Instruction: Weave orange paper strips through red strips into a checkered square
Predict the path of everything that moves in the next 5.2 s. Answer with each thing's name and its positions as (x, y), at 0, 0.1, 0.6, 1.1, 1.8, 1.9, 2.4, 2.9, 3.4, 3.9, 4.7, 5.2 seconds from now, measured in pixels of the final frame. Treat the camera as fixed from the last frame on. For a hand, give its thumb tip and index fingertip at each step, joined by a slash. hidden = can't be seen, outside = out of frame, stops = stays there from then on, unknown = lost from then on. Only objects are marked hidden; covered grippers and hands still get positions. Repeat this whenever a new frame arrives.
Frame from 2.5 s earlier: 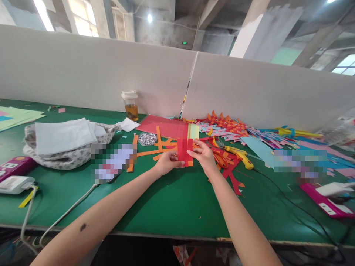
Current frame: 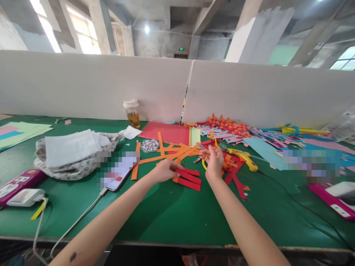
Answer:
left hand: (180, 175)/(185, 170) (180, 178)/(186, 172) (166, 157)/(165, 152) (157, 147)/(160, 144) (171, 159)/(171, 159) (170, 159)/(171, 159) (171, 158)/(173, 156) (186, 163)/(187, 161) (185, 160)/(183, 153) (184, 156)/(181, 157) (185, 158)/(179, 154) (177, 150)/(173, 148)
right hand: (210, 145)/(211, 148) (208, 145)/(209, 148) (201, 148)/(203, 149) (203, 147)/(205, 149) (214, 146)/(218, 147) (206, 149)/(213, 149) (203, 153)/(204, 147) (196, 158)/(190, 145) (198, 148)/(192, 150) (199, 149)/(198, 156) (191, 152)/(195, 146) (190, 153)/(192, 155)

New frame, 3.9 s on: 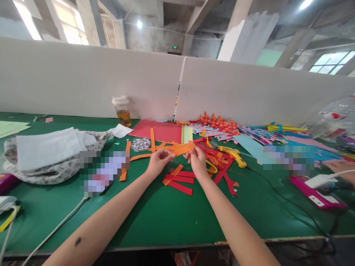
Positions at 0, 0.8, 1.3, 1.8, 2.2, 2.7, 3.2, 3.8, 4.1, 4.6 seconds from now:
long orange paper strip: (180, 149) (178, 152) (172, 151) stops
left hand: (175, 154)/(172, 156) (176, 156)/(170, 152) (167, 148)/(164, 146) (169, 150)/(167, 148) (167, 147)/(168, 150) (169, 149)/(168, 150) (167, 148)/(166, 149) (173, 153)/(165, 148) (173, 153)/(165, 149) (170, 149)/(166, 149)
right hand: (190, 146)/(189, 153) (182, 150)/(186, 144) (181, 151)/(183, 153) (180, 151)/(183, 152) (179, 152)/(180, 154) stops

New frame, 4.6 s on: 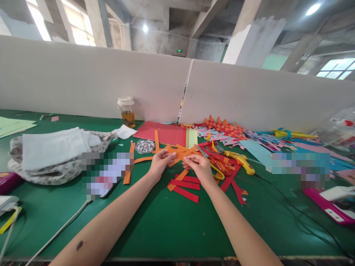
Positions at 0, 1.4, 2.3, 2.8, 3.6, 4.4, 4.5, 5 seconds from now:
long orange paper strip: (180, 157) (179, 158) (178, 158) (178, 156) (180, 158) (178, 157) (177, 157) (183, 164)
short orange paper strip: hidden hidden hidden hidden hidden (192, 169) (201, 161) (210, 154)
yellow and red handled scissors: (212, 165) (208, 161) (190, 158) (192, 159) (192, 159) (195, 156) (207, 151) (191, 160)
left hand: (176, 153)/(171, 153) (173, 152)/(169, 153) (174, 152)/(170, 153) (172, 151)/(167, 152) (178, 155)/(174, 159) (175, 153)/(171, 157) (176, 153)/(172, 157) (183, 160)/(177, 164)
right hand: (185, 157)/(185, 159) (212, 165)/(218, 160) (183, 161)/(190, 163) (184, 162)/(189, 159) (183, 160)/(186, 156) (195, 159)/(198, 159) (203, 154)/(208, 155) (181, 167)/(186, 162)

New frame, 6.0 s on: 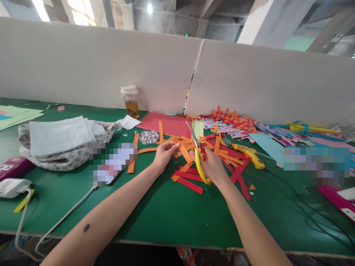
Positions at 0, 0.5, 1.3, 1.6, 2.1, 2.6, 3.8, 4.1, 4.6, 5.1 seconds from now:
right hand: (193, 154)/(198, 157) (191, 160)/(198, 159) (191, 162)/(199, 162) (191, 161)/(199, 163) (192, 162)/(202, 165) (192, 162)/(203, 165) (192, 162)/(202, 164) (192, 162)/(202, 164) (191, 162)/(201, 164) (189, 161)/(199, 163)

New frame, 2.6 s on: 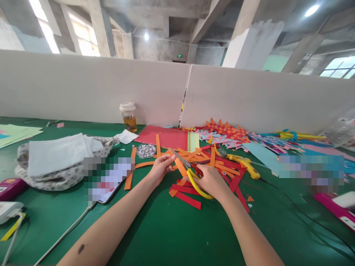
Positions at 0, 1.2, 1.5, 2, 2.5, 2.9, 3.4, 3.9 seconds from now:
yellow and red handled scissors: (190, 171) (190, 171) (190, 171) (190, 170) (190, 170) (208, 160) (212, 167) (212, 167)
left hand: (175, 157)/(173, 161) (177, 158)/(174, 164) (177, 158)/(173, 164) (178, 159)/(175, 164) (179, 160)/(176, 165) (179, 160)/(176, 164) (182, 163)/(179, 167) (177, 158)/(176, 161)
right hand: (188, 175)/(199, 177) (187, 175)/(197, 176) (188, 175)/(198, 176) (187, 175)/(197, 176) (185, 174)/(195, 176) (208, 162)/(216, 162) (185, 167)/(185, 169) (184, 168)/(185, 172)

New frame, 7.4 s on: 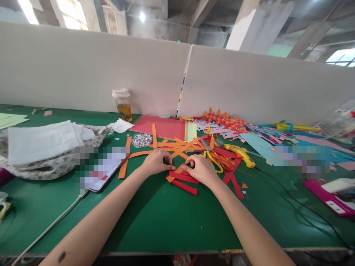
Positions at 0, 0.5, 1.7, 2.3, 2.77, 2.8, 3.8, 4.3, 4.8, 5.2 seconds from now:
red paper strips joined to an orange strip: (183, 180) (182, 181) (182, 180) (183, 177) (184, 173) (184, 172) (190, 168) (192, 171) (193, 171) (195, 177)
left hand: (176, 169)/(171, 166) (177, 169)/(172, 165) (178, 170)/(172, 166) (178, 168)/(177, 160) (182, 166)/(177, 159) (182, 165)/(176, 159) (183, 159)/(179, 154) (185, 164)/(181, 158) (184, 167)/(183, 158) (185, 171)/(184, 159)
right hand: (183, 166)/(188, 166) (182, 166)/(187, 163) (184, 167)/(185, 163) (182, 161)/(187, 155) (183, 158)/(187, 150) (183, 159)/(186, 151) (185, 156)/(186, 159) (185, 158)/(186, 154) (185, 160)/(189, 153) (184, 166)/(186, 156)

